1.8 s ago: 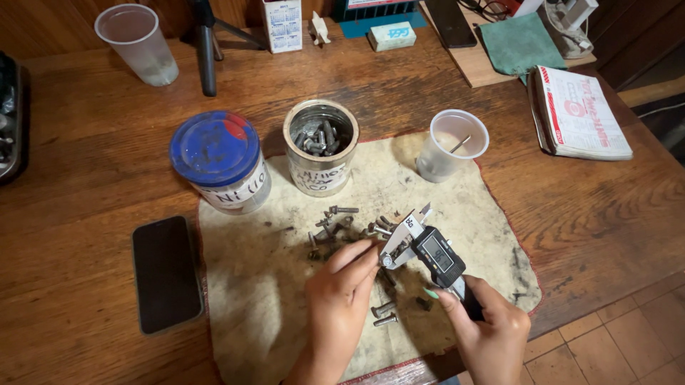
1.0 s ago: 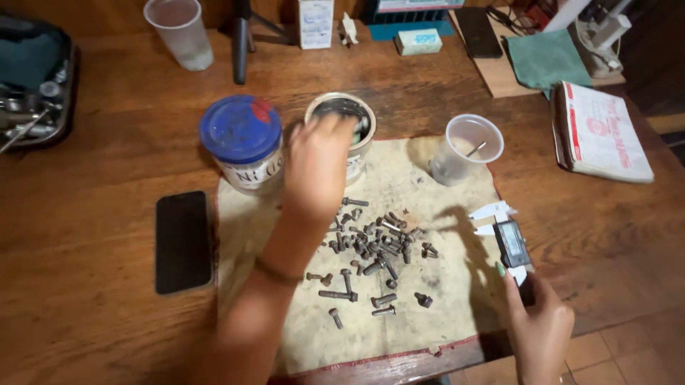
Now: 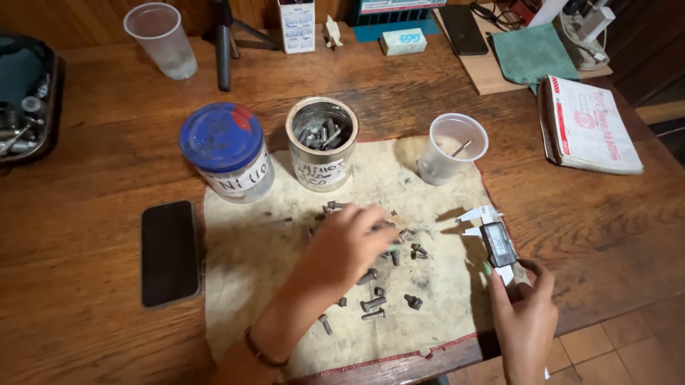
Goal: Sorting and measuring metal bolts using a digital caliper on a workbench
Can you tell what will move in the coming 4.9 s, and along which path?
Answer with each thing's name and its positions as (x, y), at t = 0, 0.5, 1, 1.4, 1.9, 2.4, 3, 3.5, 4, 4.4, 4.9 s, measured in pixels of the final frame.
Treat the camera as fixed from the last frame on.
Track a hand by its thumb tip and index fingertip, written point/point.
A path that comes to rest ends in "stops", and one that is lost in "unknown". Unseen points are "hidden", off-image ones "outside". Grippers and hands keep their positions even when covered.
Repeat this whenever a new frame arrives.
digital caliper: (501, 251) (467, 248) (396, 253) (388, 256) (381, 254) (354, 243) (312, 256) (326, 248) (324, 253) (323, 253) (348, 250)
dark hex bolt: hidden (361, 230) (372, 254) (373, 258) (371, 257) (358, 238) (346, 224) (346, 226) (346, 226) (346, 226) (340, 219)
left hand: (386, 247)/(390, 238) (359, 251)/(366, 242) (358, 257)/(357, 246) (358, 260)/(359, 248) (355, 258)/(356, 249) (342, 243)/(344, 229) (336, 231)/(338, 213) (337, 232)/(339, 215) (336, 232)/(338, 214) (338, 232)/(338, 215) (333, 228)/(334, 214)
right hand: (492, 275)/(523, 263) (462, 282)/(472, 269) (429, 290)/(440, 276) (428, 291)/(440, 279) (423, 291)/(435, 280) (407, 274)/(420, 268) (391, 257)/(405, 259) (393, 259)/(407, 259) (392, 258)/(407, 266) (391, 258)/(406, 265) (401, 255)/(413, 246)

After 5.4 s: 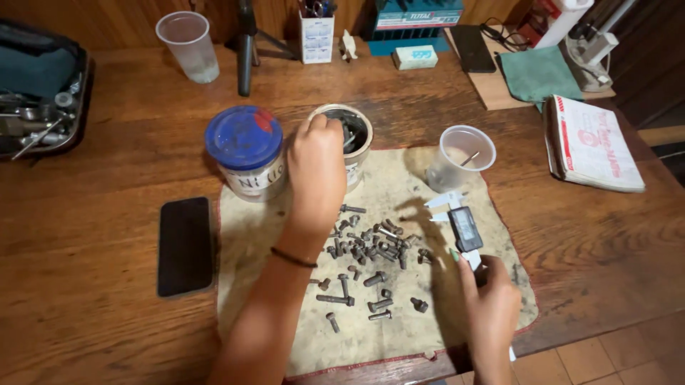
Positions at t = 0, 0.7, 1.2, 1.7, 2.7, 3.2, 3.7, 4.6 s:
digital caliper: (468, 238) (472, 239) (461, 226) stops
steel flange bolt: hidden hidden hidden (343, 221) (334, 210) (332, 209) (320, 194) hidden
left hand: (323, 144)/(334, 142) (363, 244)/(367, 229) (355, 232)/(360, 216) (341, 227)/(343, 200) (332, 217)/(334, 191) (329, 217)/(319, 183) (319, 205)/(299, 176) (331, 229)/(328, 211)
right hand: (461, 260)/(476, 265) (471, 274)/(498, 275) (434, 241)/(439, 227) (391, 224)/(360, 206) (358, 211)/(351, 197) (361, 177)/(359, 170) (322, 174)/(325, 164) (360, 179)/(358, 177)

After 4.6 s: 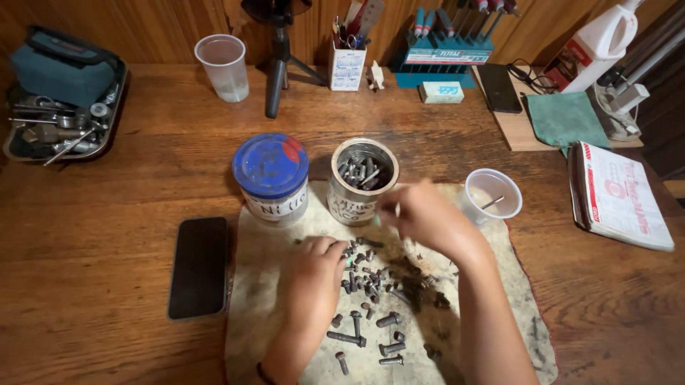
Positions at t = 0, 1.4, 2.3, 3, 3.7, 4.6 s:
left hand: (345, 263)/(344, 244) (336, 243)/(335, 236) (368, 160)/(370, 151) (321, 321)/(317, 306) (371, 154)/(377, 161) (352, 343)/(348, 338)
right hand: (382, 218)/(378, 215) (392, 219)/(389, 215) (330, 276)/(330, 271) (373, 164)/(370, 154) (370, 315)/(347, 308) (395, 175)/(393, 144)

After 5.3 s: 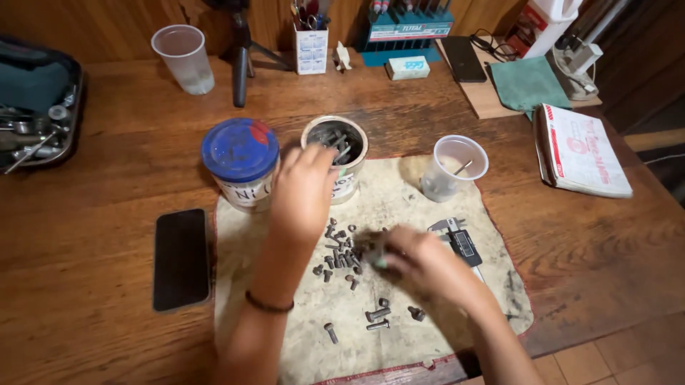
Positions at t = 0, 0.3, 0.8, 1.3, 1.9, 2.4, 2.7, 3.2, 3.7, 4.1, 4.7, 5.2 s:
thick dark bolt: (374, 257) (352, 128) hidden hidden hidden hidden hidden hidden hidden hidden hidden hidden
left hand: (337, 172)/(336, 158) (341, 206)/(341, 190) (324, 221)/(324, 208) (304, 236)/(308, 222) (304, 242)/(307, 226) (305, 244)/(308, 231) (308, 247)/(311, 235) (307, 243)/(309, 233) (307, 241)/(309, 231) (289, 262)/(305, 251) (303, 261)/(306, 253) (299, 260)/(294, 257)
right hand: (378, 260)/(377, 248) (360, 141)/(366, 118) (377, 263)/(369, 249) (372, 217)/(374, 189) (342, 163)/(348, 139) (382, 269)/(373, 258) (357, 153)/(357, 148) (340, 265)/(339, 256) (350, 138)/(351, 128) (326, 278)/(317, 275) (347, 194)/(343, 176) (323, 263)/(316, 254)

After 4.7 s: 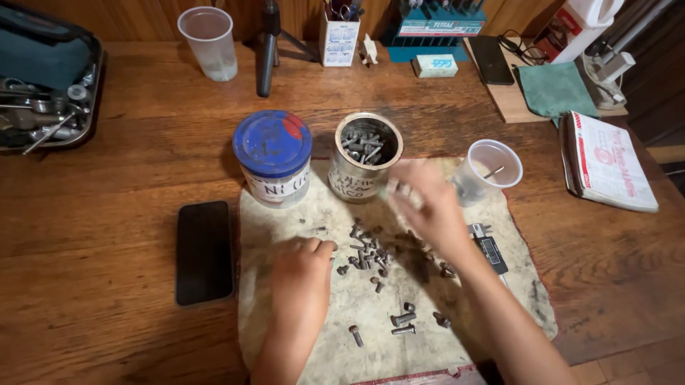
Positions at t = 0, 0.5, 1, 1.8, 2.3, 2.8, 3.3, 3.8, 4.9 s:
left hand: (328, 263)/(332, 254) (324, 261)/(319, 257) (334, 260)/(330, 252) (330, 256)/(326, 244) (334, 256)/(330, 243) (346, 260)/(345, 242) (349, 267)/(364, 253) (377, 161)/(368, 154) (352, 339)/(362, 323)
right hand: (384, 198)/(382, 179) (354, 267)/(346, 256) (388, 149)/(389, 136) (382, 158)/(383, 149) (372, 233)/(347, 222) (372, 246)/(358, 234) (377, 162)/(375, 139) (360, 243)/(357, 217) (384, 158)/(386, 147)

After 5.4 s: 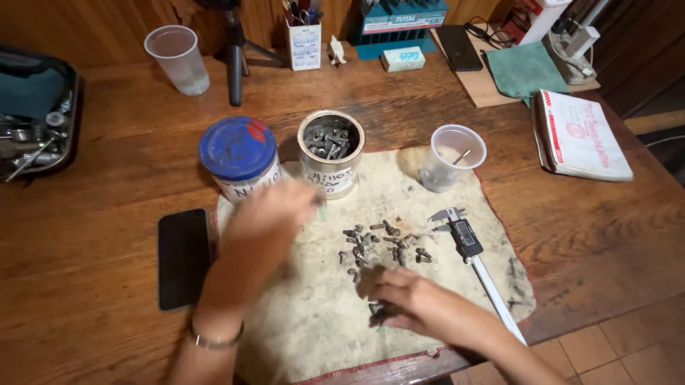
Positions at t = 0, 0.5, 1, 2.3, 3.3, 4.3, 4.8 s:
left hand: (319, 211)/(320, 204) (340, 185)/(356, 170) (342, 266)/(337, 255) (353, 241)/(362, 217) (342, 171)/(333, 149) (360, 266)/(367, 249) (348, 259)/(360, 238)
right hand: (379, 321)/(361, 295) (392, 329)/(370, 302) (391, 310)/(359, 307) (404, 260)/(389, 240) (362, 161)/(368, 135) (425, 264)/(414, 252) (338, 153)/(337, 129)

